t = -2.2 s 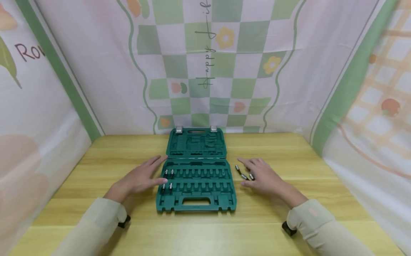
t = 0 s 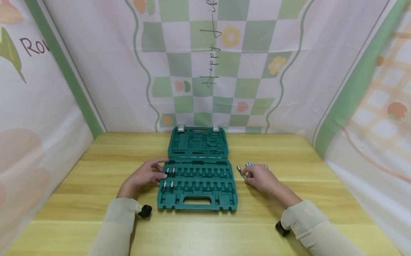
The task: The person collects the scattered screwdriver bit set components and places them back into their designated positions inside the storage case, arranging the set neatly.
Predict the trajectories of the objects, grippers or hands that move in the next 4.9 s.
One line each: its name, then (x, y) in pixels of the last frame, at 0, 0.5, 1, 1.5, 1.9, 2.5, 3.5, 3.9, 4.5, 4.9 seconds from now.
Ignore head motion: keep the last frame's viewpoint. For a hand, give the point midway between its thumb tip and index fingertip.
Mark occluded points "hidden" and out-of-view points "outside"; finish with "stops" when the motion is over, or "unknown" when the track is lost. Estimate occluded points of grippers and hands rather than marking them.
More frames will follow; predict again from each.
silver socket screwdriver bit: (245, 177) (245, 176) (244, 173) (239, 170) (234, 167) (218, 165) (202, 168) (194, 172) (185, 177) (181, 179)
right hand: (251, 177) (253, 177) (252, 175) (246, 170) (241, 167) (226, 165) (210, 168) (202, 171) (193, 176) (189, 177)

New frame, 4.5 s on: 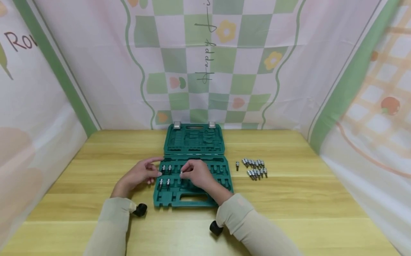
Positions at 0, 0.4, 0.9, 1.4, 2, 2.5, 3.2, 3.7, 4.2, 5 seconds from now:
silver socket screwdriver bit: (181, 174) (177, 177) (175, 180) stops
right hand: (189, 173) (185, 175) (183, 179) (182, 179) (183, 179) (182, 177) (196, 166) (215, 157) (229, 155) (242, 161)

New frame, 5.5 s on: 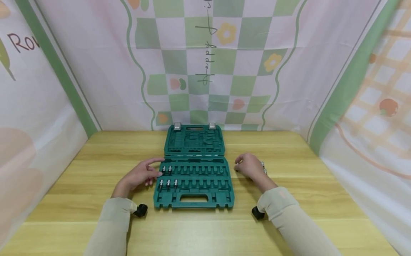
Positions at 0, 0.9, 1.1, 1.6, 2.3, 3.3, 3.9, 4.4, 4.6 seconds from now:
silver socket screwdriver bit: (237, 166) (236, 165) (234, 161) (232, 157) (221, 156) (204, 163) (196, 165) (189, 167) (186, 168)
right hand: (244, 165) (245, 164) (243, 160) (240, 154) (229, 154) (212, 161) (204, 163) (196, 165) (194, 166)

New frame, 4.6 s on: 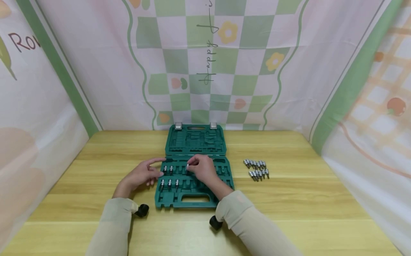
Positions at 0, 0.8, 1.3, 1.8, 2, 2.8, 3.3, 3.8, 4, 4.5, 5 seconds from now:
silver socket screwdriver bit: (187, 168) (178, 168) stops
right hand: (195, 166) (186, 165) (185, 166) (184, 166) (184, 167) (185, 166) (189, 160) (197, 156) (203, 155) (219, 152) (233, 153)

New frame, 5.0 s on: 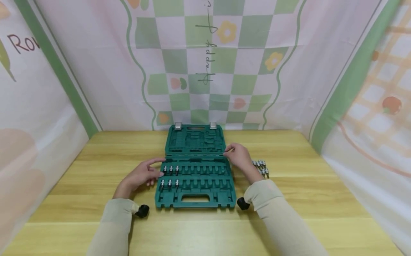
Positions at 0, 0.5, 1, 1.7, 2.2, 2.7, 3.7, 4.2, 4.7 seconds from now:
silver socket screwdriver bit: (246, 163) (246, 163) (246, 163) (243, 162) (239, 161) (232, 162) (216, 169) (208, 171) (202, 174)
right hand: (233, 152) (244, 156) (251, 160) (250, 163) (246, 160) (240, 161) (224, 166) (216, 169) (209, 172)

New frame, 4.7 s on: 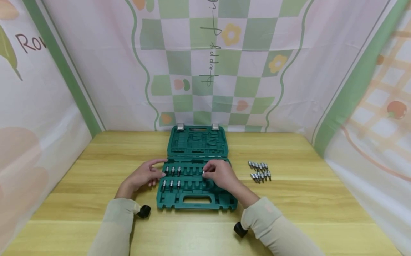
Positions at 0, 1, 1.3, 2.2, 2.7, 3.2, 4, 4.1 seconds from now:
silver socket screwdriver bit: (204, 175) (190, 180) (187, 182) (186, 185) stops
right hand: (211, 173) (197, 178) (194, 179) (193, 181) (194, 182) (193, 181) (208, 172) (210, 171)

